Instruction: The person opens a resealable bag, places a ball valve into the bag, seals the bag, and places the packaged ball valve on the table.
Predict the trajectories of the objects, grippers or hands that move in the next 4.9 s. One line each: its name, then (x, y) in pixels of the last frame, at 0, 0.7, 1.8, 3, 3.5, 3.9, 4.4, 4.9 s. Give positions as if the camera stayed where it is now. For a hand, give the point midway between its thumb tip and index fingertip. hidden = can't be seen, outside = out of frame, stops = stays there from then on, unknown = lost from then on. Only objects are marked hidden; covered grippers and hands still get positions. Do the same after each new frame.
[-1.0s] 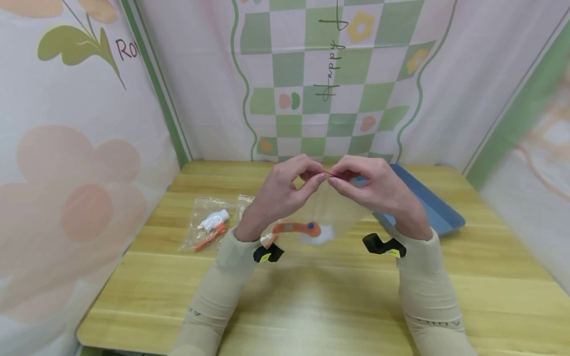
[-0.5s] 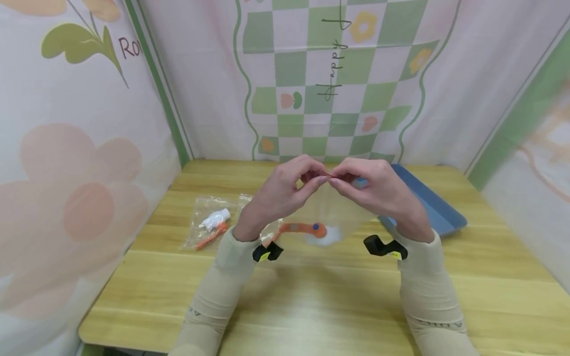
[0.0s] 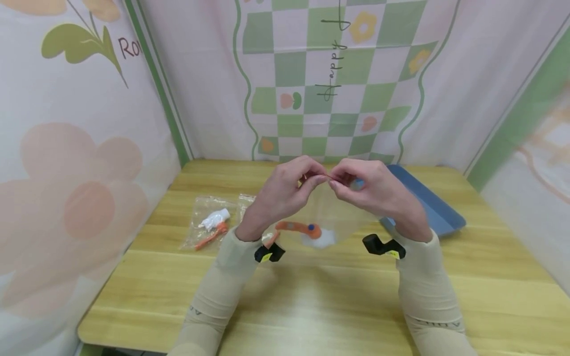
clear resealable bag containing a white ball valve with orange handle: (317, 213) (316, 211) (313, 206) (311, 205) (309, 201) (307, 201) (308, 199) (307, 196)
left hand: (339, 180) (333, 175) (326, 170) (318, 166) (311, 162) (307, 160) (303, 157) (297, 155)
right hand: (342, 186) (344, 188) (346, 189) (348, 190) (350, 190) (350, 190) (355, 189) (361, 189)

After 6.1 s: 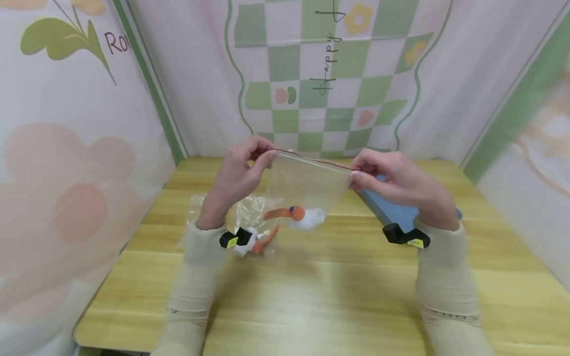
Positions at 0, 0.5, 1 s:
clear resealable bag containing a white ball valve with orange handle: (306, 194) (312, 208) hidden
left hand: (289, 155) (297, 183) unknown

